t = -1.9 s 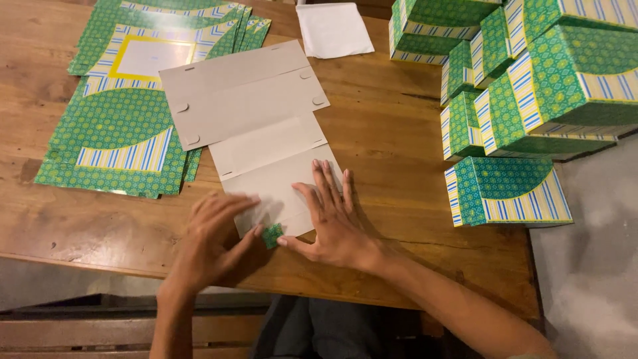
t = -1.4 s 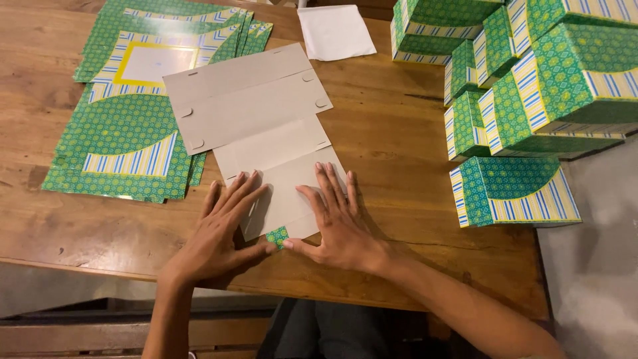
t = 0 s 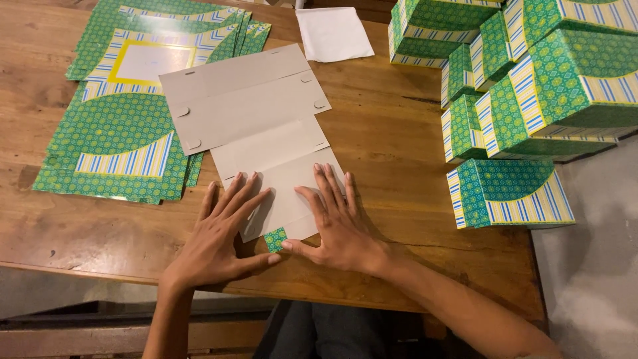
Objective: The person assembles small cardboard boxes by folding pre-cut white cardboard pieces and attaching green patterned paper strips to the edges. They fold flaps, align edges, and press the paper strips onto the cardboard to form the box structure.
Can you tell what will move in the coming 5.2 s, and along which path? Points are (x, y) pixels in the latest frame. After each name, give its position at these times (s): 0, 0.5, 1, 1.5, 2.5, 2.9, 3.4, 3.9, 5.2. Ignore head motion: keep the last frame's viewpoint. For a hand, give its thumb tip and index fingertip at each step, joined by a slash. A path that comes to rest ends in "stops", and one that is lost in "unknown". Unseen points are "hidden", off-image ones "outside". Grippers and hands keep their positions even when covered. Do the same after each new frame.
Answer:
left hand: (282, 267)/(270, 193) (273, 238)/(272, 193) (261, 259)/(262, 250) (263, 232)/(247, 235) (318, 203)/(294, 210) (316, 199)/(297, 195) (318, 200)/(300, 196) stops
right hand: (282, 247)/(296, 190) (288, 245)/(296, 191) (354, 214)/(340, 216) (341, 199)/(354, 202) (330, 195)/(338, 193) (330, 201)/(330, 183) (325, 189)/(329, 174) (327, 194)/(325, 169) (328, 196)/(321, 163)

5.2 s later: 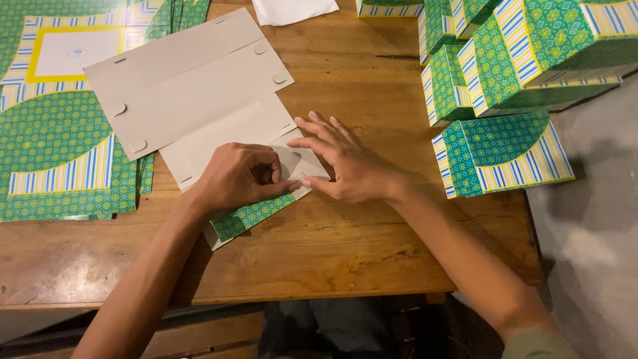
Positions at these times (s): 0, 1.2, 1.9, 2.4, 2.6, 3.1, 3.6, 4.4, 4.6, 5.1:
left hand: (293, 189)/(275, 186) (227, 259)/(223, 232) (221, 232)/(218, 228) (230, 241)/(217, 227) (232, 244)/(218, 225) (225, 216)/(210, 214) (234, 239)/(212, 212) (258, 242)/(224, 216) (246, 237)/(222, 225) (223, 258)/(238, 243)
right hand: (302, 183)/(290, 146) (306, 184)/(274, 167) (272, 239)/(244, 222) (272, 240)/(245, 221) (272, 240)/(246, 220) (271, 240)/(245, 221) (272, 240)/(246, 220) (280, 218)/(259, 190) (307, 206)/(296, 168) (332, 179)/(320, 191)

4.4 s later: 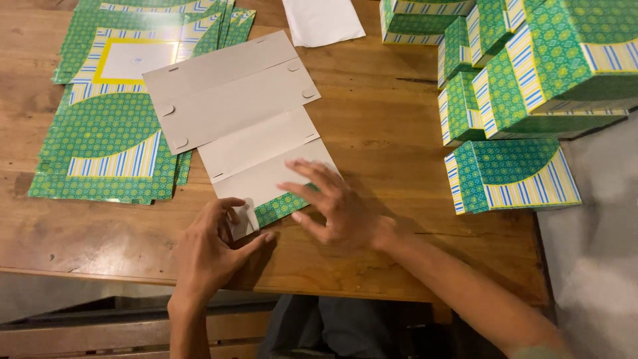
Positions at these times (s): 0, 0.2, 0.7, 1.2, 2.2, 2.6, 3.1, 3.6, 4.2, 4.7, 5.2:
die-cut cardboard box blank, white inside and green patterned outside: (248, 132) (250, 132) (251, 132) (246, 137) (245, 137) (241, 136) (240, 134) (250, 146) (255, 154) (257, 156) (268, 161)
left hand: (273, 236)/(244, 210) (262, 230)/(242, 218) (240, 247)/(254, 236) (246, 252)/(259, 249) (305, 251)/(301, 245) (308, 185)/(298, 166) (306, 193)/(297, 129) (328, 192)/(308, 121) (343, 190)/(308, 122) (345, 194)/(309, 123) (342, 211)/(325, 129)
right hand: (295, 215)/(279, 187) (320, 207)/(312, 173) (344, 185)/(333, 195) (348, 183)/(338, 193) (342, 160)/(338, 162) (329, 183)/(343, 169) (324, 186)/(334, 160) (333, 178)/(348, 152) (339, 174)/(348, 147) (344, 167)/(350, 143) (341, 182)/(347, 171)

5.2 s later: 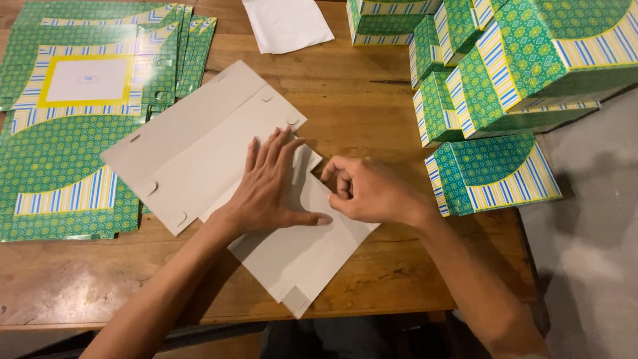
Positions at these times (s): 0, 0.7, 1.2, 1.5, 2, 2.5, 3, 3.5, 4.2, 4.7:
die-cut cardboard box blank, white inside and green patterned outside: (245, 179) (282, 168) (285, 166) (285, 164) (290, 163) stops
left hand: (328, 226)/(304, 141) (318, 228)/(318, 164) (318, 228)/(321, 166) (317, 229)/(323, 166) (318, 228)/(317, 142) (317, 229)/(316, 143) (317, 228)/(318, 143) (289, 168)/(290, 149) (274, 151)/(278, 141) (202, 115)/(208, 110)
right hand: (325, 196)/(330, 184) (336, 219)/(357, 233) (318, 210)/(331, 230) (321, 189)/(330, 196) (326, 190)/(323, 151) (324, 198)/(324, 146) (326, 239)/(327, 144) (326, 249)/(327, 146) (330, 192)/(325, 146) (331, 191)/(326, 142)

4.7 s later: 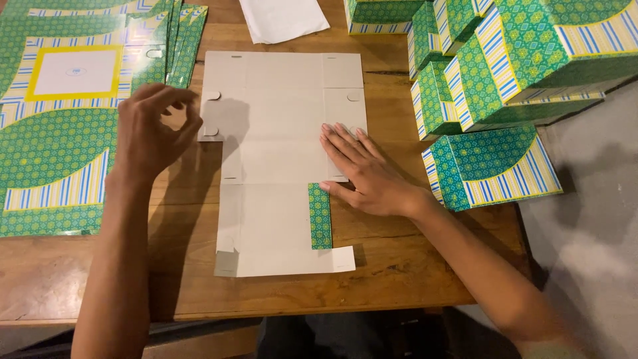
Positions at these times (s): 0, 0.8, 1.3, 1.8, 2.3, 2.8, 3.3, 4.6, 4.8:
die-cut cardboard box blank, white inside and green patterned outside: (283, 159) (283, 159) (283, 158) (283, 158) (284, 158) (284, 159) (288, 161) (296, 156) (294, 154)
left hand: (191, 108)/(197, 103) (172, 87)/(161, 124) (269, 157)/(267, 148) (311, 188)/(310, 180) (311, 194)/(311, 177) (314, 183)/(303, 184) (244, 202)/(231, 188) (266, 213)/(270, 208) (262, 212)/(268, 136)
right hand: (323, 187)/(319, 135) (324, 187)/(319, 136) (323, 187)/(318, 139) (319, 216)/(318, 138) (319, 247)/(321, 139) (322, 182)/(318, 136) (319, 214)/(323, 140) (303, 219)/(301, 175) (298, 212)/(287, 179)

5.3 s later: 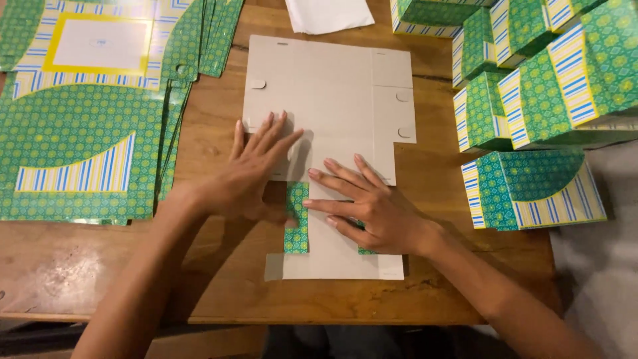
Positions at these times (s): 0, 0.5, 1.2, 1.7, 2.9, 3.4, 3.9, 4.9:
die-cut cardboard box blank, white inside and green patterned outside: (329, 156) (332, 157) (332, 157) (331, 158) (332, 158) (333, 158) (334, 159) (307, 227)
left hand: (294, 234)/(304, 133) (300, 217)/(301, 133) (291, 225)/(298, 125) (295, 251)/(301, 129) (290, 237)/(308, 144) (276, 227)/(315, 186) (273, 191)/(283, 182) (248, 106)/(267, 119)
right hand: (330, 220)/(307, 209) (331, 220)/(309, 208) (331, 222)/(308, 208) (331, 221)/(308, 207) (409, 169)/(397, 133) (415, 180)/(406, 187) (409, 224)/(360, 197) (385, 161)/(375, 163)

